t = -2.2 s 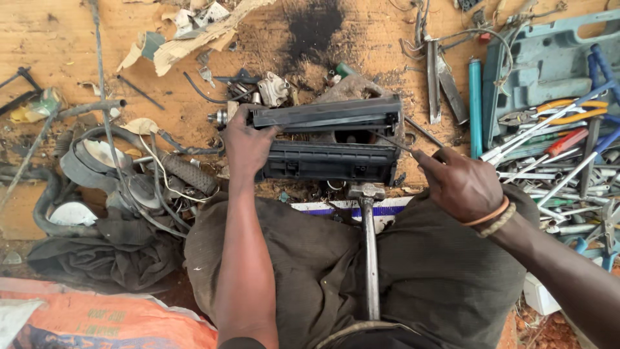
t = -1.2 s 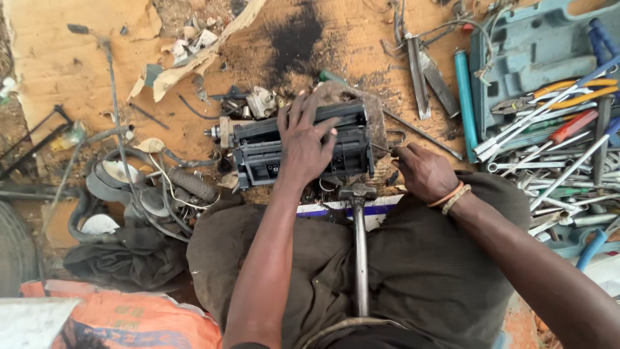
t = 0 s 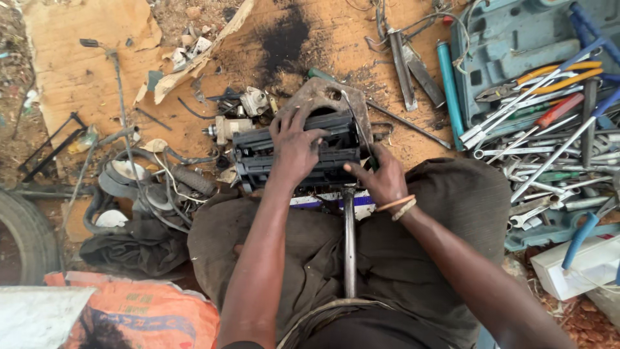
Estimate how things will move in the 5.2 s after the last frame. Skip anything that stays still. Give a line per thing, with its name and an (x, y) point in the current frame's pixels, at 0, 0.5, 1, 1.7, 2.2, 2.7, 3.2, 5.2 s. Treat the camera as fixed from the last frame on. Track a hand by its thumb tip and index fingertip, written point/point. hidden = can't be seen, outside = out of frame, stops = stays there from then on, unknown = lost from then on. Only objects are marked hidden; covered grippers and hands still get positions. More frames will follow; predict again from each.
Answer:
black toner cartridge: (298, 151) (297, 155) (298, 161) (299, 168) (298, 173) (299, 175) (310, 174) hidden
green-handled screwdriver: (364, 138) (364, 146) (365, 159) (384, 152) (375, 168) (375, 157) (378, 150) hidden
left hand: (324, 142)/(327, 137) (311, 150)/(312, 155) (314, 160)/(315, 167) (314, 160)/(320, 166) (323, 163)/(324, 167) (323, 168)/(330, 167) (304, 197)/(297, 144) unknown
right hand: (346, 166)/(361, 148) (344, 178)/(360, 159) (345, 189)/(364, 161) (357, 173)/(373, 159) (360, 168)/(368, 169) (353, 177)/(368, 166) (341, 175)/(366, 160) (351, 156)/(338, 144)

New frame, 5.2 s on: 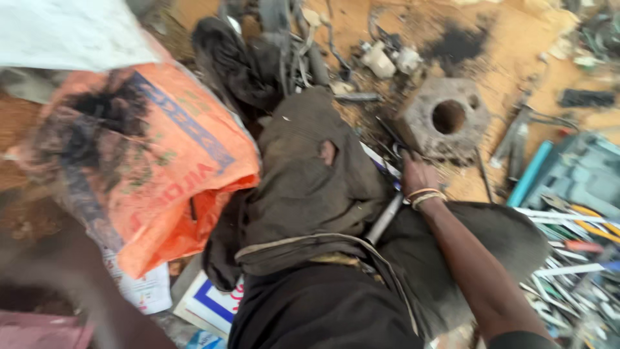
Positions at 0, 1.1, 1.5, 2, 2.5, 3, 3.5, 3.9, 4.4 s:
teal drum tube: (529, 174) (529, 174) (529, 174) (529, 174) (529, 174) (531, 149) (580, 123) (404, 107) (378, 110)
metal-handled hammer: (387, 215) (387, 215) (387, 215) (387, 215) (387, 215) (387, 215) (387, 215) (392, 206) (415, 209)
orange woven sack: (155, 155) (137, 151) (129, 156) (221, 107) stops
right hand: (408, 171)/(406, 155) (400, 175)/(407, 152) (247, 232)/(221, 194) (457, 192)/(462, 180) (494, 184)/(500, 181) (502, 158)/(532, 148) (522, 145)/(536, 139) (368, 230)/(389, 224) (402, 215)/(400, 220)

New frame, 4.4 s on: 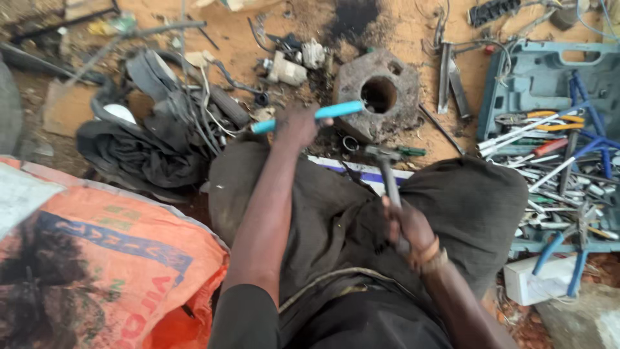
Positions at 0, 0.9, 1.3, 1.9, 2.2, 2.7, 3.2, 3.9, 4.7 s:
teal drum tube: (308, 117) (315, 118) (321, 113) (315, 117) (314, 118) (318, 117) (320, 109) (308, 97) (308, 102)
metal-handled hammer: (391, 192) (453, 126) (418, 145) (437, 119) (388, 144) (464, 121) (417, 169) (420, 159) (495, 118)
left hand: (327, 120)/(314, 111) (329, 124)/(317, 117) (332, 119)/(321, 107) (328, 121)/(323, 112) (326, 122)/(323, 112) (330, 122)/(321, 113) (329, 117)/(325, 102) (310, 95)/(300, 93) (310, 97)/(299, 97)
right hand: (382, 202)/(382, 205) (420, 175)/(434, 163) (407, 183)/(421, 162) (421, 168)/(435, 150) (394, 166)/(404, 156) (426, 166)/(441, 150) (408, 194)/(409, 183) (415, 189)/(417, 178) (453, 170)/(455, 164)

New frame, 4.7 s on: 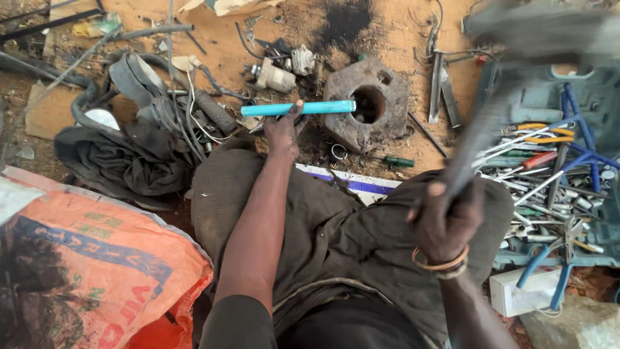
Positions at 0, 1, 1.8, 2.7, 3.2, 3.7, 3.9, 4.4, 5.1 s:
teal drum tube: (297, 109) (297, 107) (287, 127) (303, 115) (293, 126) (352, 165) hidden hidden hidden
metal-handled hammer: (477, 136) (370, 154) (391, 134) (396, 155) (384, 163) (395, 190) (394, 187) (428, 158) (415, 142)
left hand: (300, 103)/(289, 102) (297, 101)/(284, 103) (290, 107)/(275, 106) (290, 104)/(286, 106) (293, 109)/(280, 101) (353, 143)/(353, 131) outside (345, 160)/(342, 149) (217, 93)/(214, 86)
right hand: (436, 186)/(438, 178) (372, 180)/(381, 173) (386, 165)/(390, 154) (388, 184)/(391, 174) (378, 187)/(385, 176) (388, 204)/(381, 199) (385, 202)/(379, 196) (411, 171)/(409, 173) (405, 151)/(415, 136)

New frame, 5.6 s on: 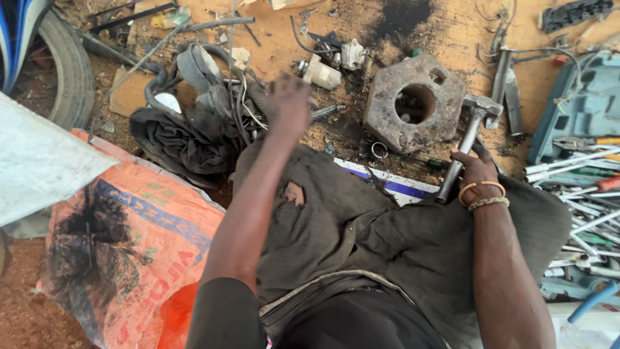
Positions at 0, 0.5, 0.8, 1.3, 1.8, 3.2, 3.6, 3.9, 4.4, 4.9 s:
metal-handled hammer: (465, 146) (452, 148) stops
small beige starter motor: (322, 74) (322, 74) (322, 74) (322, 74) (322, 74) (398, 130) (407, 127) (412, 123) (411, 119) (396, 120)
blue-handled metal snips: (596, 301) (596, 301) (596, 301) (596, 301) (596, 301) (596, 301) (596, 301) (596, 301) (596, 301) outside
left hand: (298, 101)/(304, 90) (292, 86)/(279, 73) (228, 127)/(192, 105) (215, 110)/(209, 101) (203, 70)/(200, 61) (367, 143)/(368, 93) (371, 144)/(379, 89) (384, 135)/(385, 117) (379, 123)/(371, 111) (355, 112)/(350, 101)
right hand: (454, 153)/(467, 143) (460, 153)/(474, 141) (467, 151)/(481, 139) (469, 148)/(482, 138) (469, 151)/(477, 142) (458, 156)/(465, 148) (455, 154)/(461, 147) (434, 154)/(449, 136) (439, 157)/(453, 140) outside

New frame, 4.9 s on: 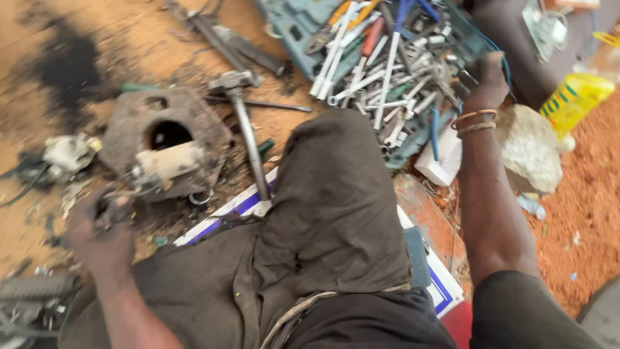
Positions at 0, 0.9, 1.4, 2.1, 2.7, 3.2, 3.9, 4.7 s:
small beige starter motor: (170, 163) (174, 156) (172, 165) (172, 174) (180, 161) (185, 158) (190, 157) (193, 153)
blue-handled metal snips: (451, 102) (360, 139) (300, 164) (167, 123) (167, 98) (190, 99) (172, 119) (183, 111)
left hand: (127, 197)/(110, 192) (143, 181)/(126, 174) (162, 193)/(144, 191) (187, 212)/(179, 205) (163, 175)/(167, 169) (161, 171)/(153, 162) (171, 174)/(163, 159) (174, 170)/(163, 152)

